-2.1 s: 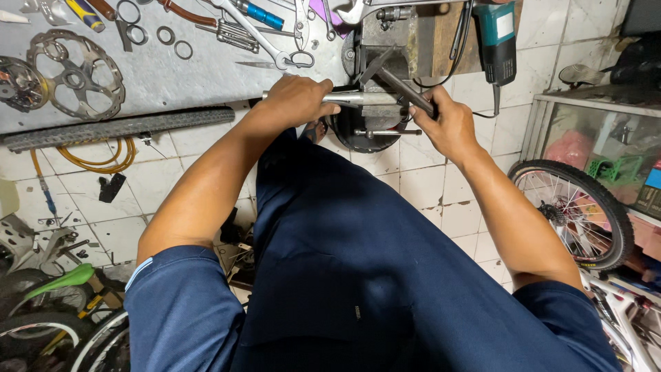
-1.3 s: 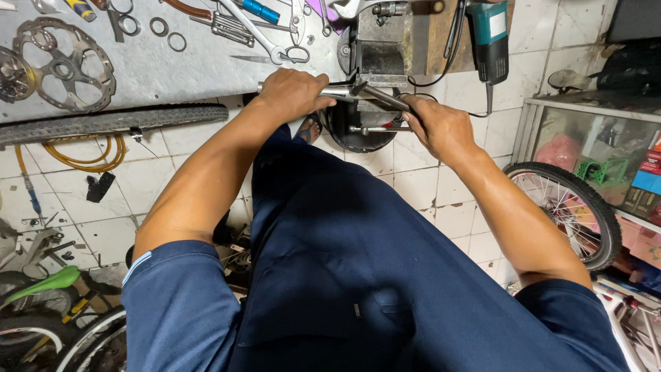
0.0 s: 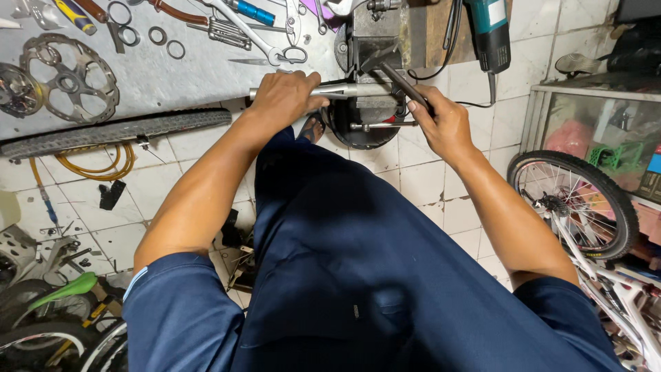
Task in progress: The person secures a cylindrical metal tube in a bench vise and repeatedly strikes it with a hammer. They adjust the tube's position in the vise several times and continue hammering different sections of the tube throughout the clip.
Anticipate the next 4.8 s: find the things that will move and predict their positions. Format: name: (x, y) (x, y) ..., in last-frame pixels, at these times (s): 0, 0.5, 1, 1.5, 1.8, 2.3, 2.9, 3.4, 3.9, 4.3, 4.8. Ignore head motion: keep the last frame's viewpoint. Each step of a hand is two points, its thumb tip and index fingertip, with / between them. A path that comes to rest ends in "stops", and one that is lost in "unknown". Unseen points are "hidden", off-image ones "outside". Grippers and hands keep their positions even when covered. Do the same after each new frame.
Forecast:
hammer with dark metal handle: (398, 80) (378, 97) (383, 95) (383, 98) (388, 87) (390, 91) (379, 97) (384, 97) (400, 95) (399, 96) (376, 98)
left hand: (320, 107)/(309, 95) (333, 101)/(311, 90) (332, 102)/(311, 93) (328, 102)/(313, 93) (321, 103)/(305, 100) (327, 104)/(313, 94) (327, 101)/(314, 94) (327, 102)/(314, 93) (325, 101)/(313, 99) (325, 106)/(314, 92) (333, 99)/(314, 90)
right hand: (412, 102)/(412, 88) (402, 116)/(400, 98) (406, 115)/(404, 97) (401, 116)/(398, 99) (406, 107)/(404, 93) (406, 110)/(404, 96) (400, 114)/(398, 100) (401, 113)/(397, 98) (415, 115)/(413, 102) (411, 115)/(410, 101) (398, 115)/(396, 97)

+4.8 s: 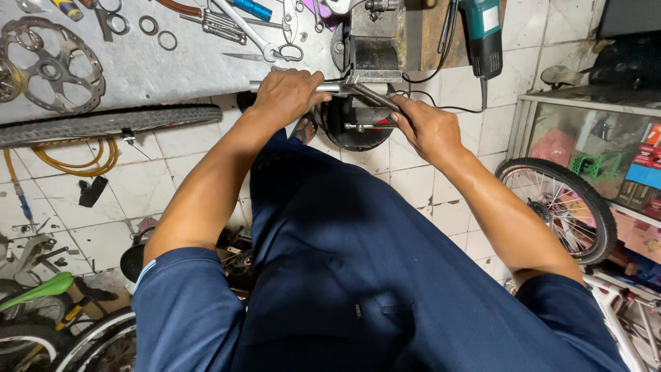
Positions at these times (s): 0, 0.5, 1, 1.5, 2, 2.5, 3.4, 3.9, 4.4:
hammer with dark metal handle: (374, 96) (376, 97) (375, 100) (390, 92) (383, 89) (381, 91) (383, 59) (385, 67) (385, 67)
slotted silver metal tube: (302, 88) (302, 88) (302, 88) (301, 88) (303, 85) (304, 89) (292, 122) (311, 115) (295, 128)
left hand: (330, 96)/(310, 87) (329, 97)/(311, 86) (329, 98)/(310, 87) (322, 102)/(312, 89) (328, 92)/(314, 86) (327, 96)/(315, 86) (289, 127)/(293, 108) (318, 107)/(314, 103) (155, 32)/(140, 16)
right hand: (395, 114)/(394, 97) (397, 117)/(395, 100) (395, 119)/(394, 102) (401, 111)/(401, 100) (399, 110)/(398, 90) (398, 109)/(398, 97) (397, 89)/(404, 70) (312, 133)/(311, 112) (299, 141)/(303, 133)

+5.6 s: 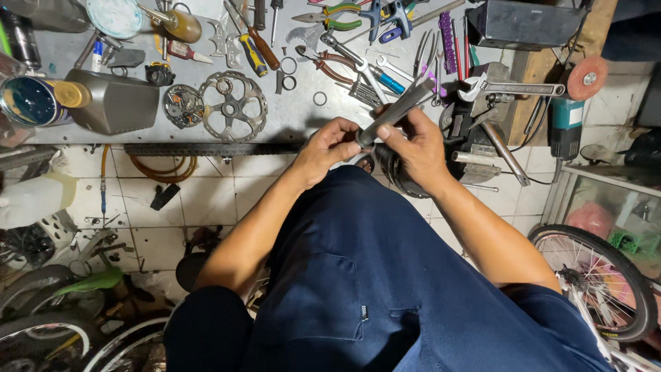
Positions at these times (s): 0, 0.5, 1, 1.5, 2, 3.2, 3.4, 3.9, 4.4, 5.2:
slotted silver metal tube: (396, 112) (380, 144) (375, 173) (387, 163) (384, 146) (391, 167) (391, 164) (392, 167) (389, 175) (379, 150)
small dark metal ring: (360, 138) (363, 148) hidden hidden hidden hidden hidden hidden hidden (371, 151)
left hand: (361, 147)/(361, 130) (364, 152)/(358, 162) (370, 177)/(373, 141) (360, 158)/(373, 147) (373, 160)/(369, 137) (372, 169)/(376, 176) (373, 169)/(377, 179) (373, 162)/(377, 176) (374, 178)/(366, 182) (366, 158)/(370, 150)
right hand: (379, 127)/(385, 105) (362, 160)/(369, 136) (360, 180)/(371, 155) (371, 172)/(382, 147) (384, 150)/(387, 136) (383, 183)/(383, 159) (381, 178)/(382, 159) (378, 186)/(380, 149) (377, 187)/(377, 166) (383, 153)/(380, 129)

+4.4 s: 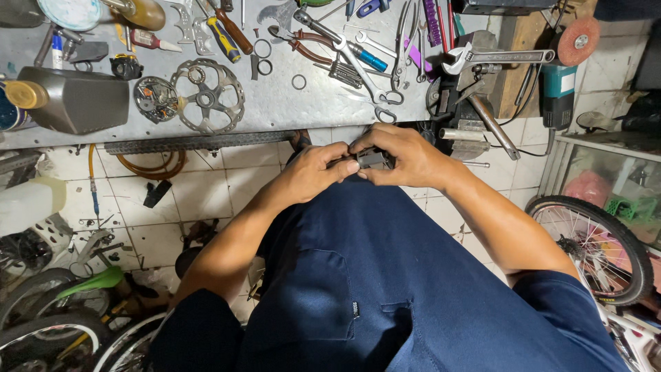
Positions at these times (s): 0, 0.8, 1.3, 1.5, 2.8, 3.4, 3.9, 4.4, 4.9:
slotted silver metal tube: (370, 159) (359, 132) (341, 136) (341, 134) (358, 140) (378, 141) (402, 149) (419, 113) (421, 147)
small dark metal ring: hidden (351, 135) hidden hidden (286, 93) stops
larger dark metal ring: (264, 66) (264, 66) (264, 66) (264, 66) (264, 66) (264, 66) (275, 67) (375, 151) (403, 160)
left hand: (355, 163)/(348, 168) (345, 143)/(351, 134) (336, 111)/(351, 124) (336, 119)/(348, 130) (339, 119)/(337, 122) (293, 87)/(294, 79) (277, 69)/(268, 48) (370, 147)/(373, 131) (406, 159)/(399, 159)
right hand: (356, 172)/(355, 150) (361, 136)/(358, 110) (348, 112)/(334, 112) (343, 120)/(332, 119) (358, 124)/(350, 135) (377, 151)/(373, 144) (397, 151)/(401, 151) (411, 128)/(411, 107) (400, 180)/(402, 148)

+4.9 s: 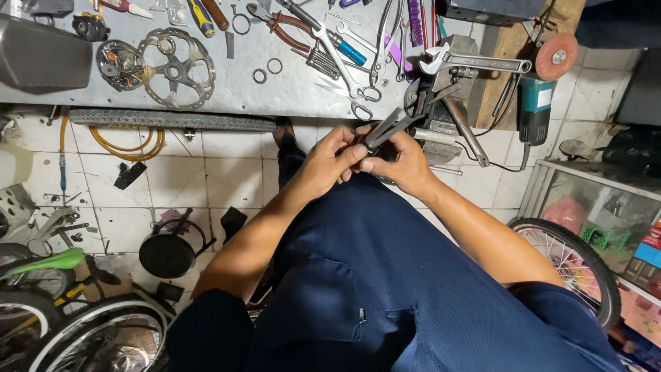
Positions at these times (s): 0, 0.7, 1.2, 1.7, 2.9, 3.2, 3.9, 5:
slotted silver metal tube: (380, 134) (382, 164) (384, 176) (385, 176) (400, 178) (391, 167) (383, 128) (392, 128)
larger dark metal ring: (362, 147) (372, 164) (372, 174) (375, 174) (395, 178) (401, 162) (412, 132) (415, 131)
left hand: (364, 146)/(360, 147) (370, 175)/(371, 155) (374, 186)/(371, 161) (379, 188)/(377, 157) (402, 190)/(400, 168) (397, 176)/(391, 155) (410, 138)/(401, 125) (418, 141)/(404, 130)
right hand: (354, 166)/(360, 134) (373, 181)/(374, 148) (377, 192)/(380, 157) (383, 192)/(385, 155) (407, 187)/(411, 164) (416, 180)/(422, 154) (484, 151)/(489, 140) (478, 155)/(486, 148)

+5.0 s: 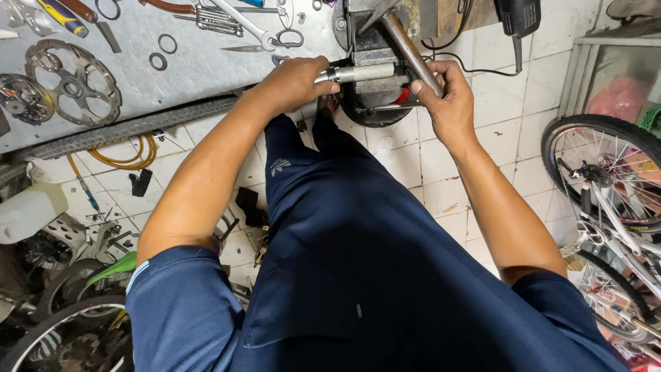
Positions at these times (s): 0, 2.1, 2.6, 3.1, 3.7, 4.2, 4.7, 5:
hammer with dark metal handle: (408, 50) hidden hidden hidden (403, 88) (393, 107) (279, 159) (240, 137)
slotted silver metal tube: (305, 82) (314, 64) (309, 72) (301, 77) (301, 87) (310, 79) (291, 91) (294, 89)
left hand: (338, 89)/(323, 78) (355, 69)/(346, 71) (342, 71)/(338, 74) (343, 82)/(331, 71) (341, 90)/(324, 83) (339, 95)/(323, 83) (343, 88)/(337, 70) (344, 74)/(332, 99)

